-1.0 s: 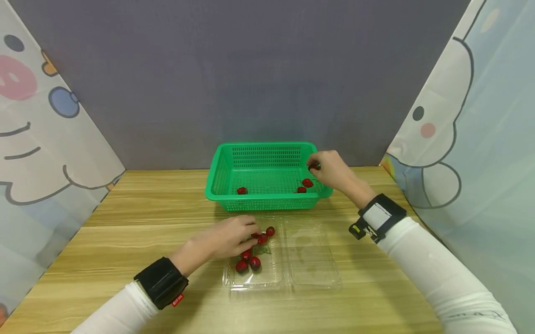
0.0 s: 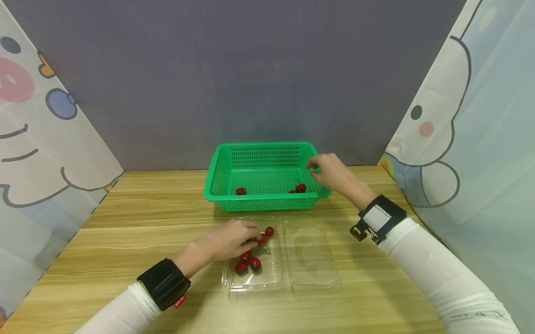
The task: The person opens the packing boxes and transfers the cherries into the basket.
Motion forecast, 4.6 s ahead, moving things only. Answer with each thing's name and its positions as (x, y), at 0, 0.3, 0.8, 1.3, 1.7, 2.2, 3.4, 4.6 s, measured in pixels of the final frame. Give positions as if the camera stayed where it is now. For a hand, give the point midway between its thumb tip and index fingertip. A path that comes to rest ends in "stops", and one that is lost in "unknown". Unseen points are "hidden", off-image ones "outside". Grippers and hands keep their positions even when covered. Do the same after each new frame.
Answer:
pair of red cherries: (251, 260) (251, 260) (255, 261) (260, 257) (261, 256) (261, 250) (261, 230) (255, 209)
left hand: (257, 249) (256, 249) (258, 248) (258, 248) (259, 247) (257, 242) (255, 220) (246, 200)
right hand: (309, 172) (309, 173) (309, 176) (308, 177) (307, 179) (304, 184) (291, 200) (281, 217)

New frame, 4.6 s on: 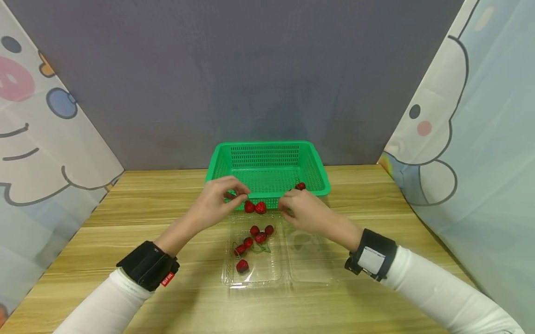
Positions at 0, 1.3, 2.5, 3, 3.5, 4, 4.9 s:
pair of red cherries: (255, 207) (248, 194) (244, 185) (238, 183) (234, 183) (234, 184) hidden
left hand: (246, 198) (238, 186) (233, 178) (228, 175) stops
right hand: (281, 215) (263, 240) (262, 245) stops

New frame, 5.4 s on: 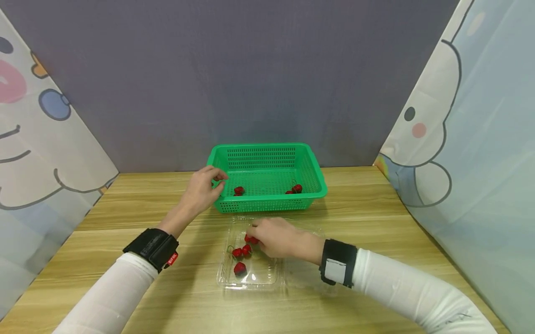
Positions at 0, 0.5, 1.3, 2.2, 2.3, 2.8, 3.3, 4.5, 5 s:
pair of red cherries: (254, 240) (254, 236) (256, 230) (261, 226) (261, 226) (261, 223) (263, 218) (278, 198) (285, 187)
left hand: (222, 182) (223, 184) (224, 187) (227, 191) (230, 192) (234, 197) (236, 203) (249, 234) (250, 241)
right hand: (255, 245) (255, 241) (255, 235) (257, 228) (257, 227) (257, 224) (259, 216) (274, 199) (281, 187)

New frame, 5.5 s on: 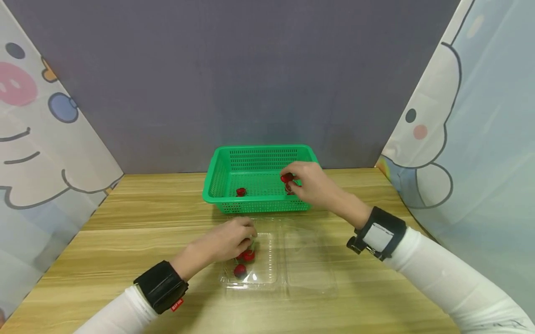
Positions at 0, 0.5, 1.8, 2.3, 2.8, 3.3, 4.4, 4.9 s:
pair of red cherries: (288, 182) (296, 173) (298, 171) (299, 171) hidden hidden hidden hidden
pair of red cherries: (248, 253) (247, 256) (244, 257) (244, 257) (247, 255) (249, 254) (250, 236) (248, 222)
left hand: (251, 246) (250, 248) (248, 253) (249, 252) (250, 250) (251, 248) (252, 229) (249, 215)
right hand: (284, 181) (292, 171) (296, 168) (296, 168) (298, 170) (298, 173) (287, 190) (282, 206)

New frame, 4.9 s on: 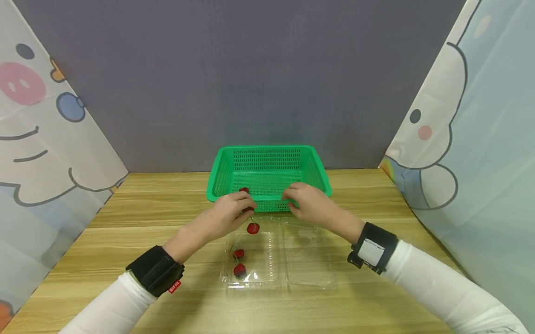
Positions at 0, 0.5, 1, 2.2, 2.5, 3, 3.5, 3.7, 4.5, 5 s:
pair of red cherries: (252, 222) (249, 214) (246, 207) (237, 190) (237, 189) (237, 185) (234, 187) (233, 187) (233, 195) (233, 195)
pair of red cherries: (239, 262) (239, 262) (239, 262) (239, 262) (239, 261) (239, 260) (242, 263) (243, 262) (243, 256) (246, 251)
left hand: (253, 215) (250, 206) (246, 199) (236, 182) (236, 180) (234, 176) (233, 178) (231, 179) (228, 182) (225, 184)
right hand: (285, 206) (275, 225) (261, 244) (241, 274) (242, 276) (243, 277) (245, 281) (245, 278) (248, 271) (248, 266)

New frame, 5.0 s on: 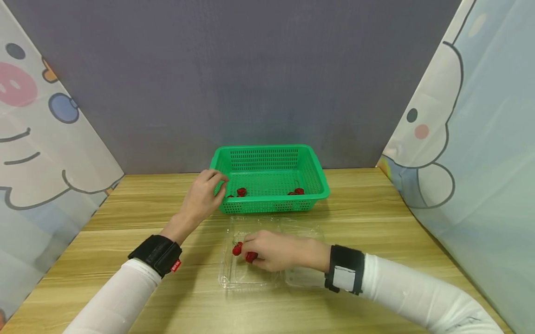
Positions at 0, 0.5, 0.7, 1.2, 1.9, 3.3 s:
pair of red cherries: (244, 252) (249, 240) (253, 231) (267, 208) (290, 184) hidden
left hand: (223, 185) (222, 187) (220, 188) (215, 190) (206, 192) unknown
right hand: (247, 268) (252, 255) (254, 247) (268, 222) (289, 195) unknown

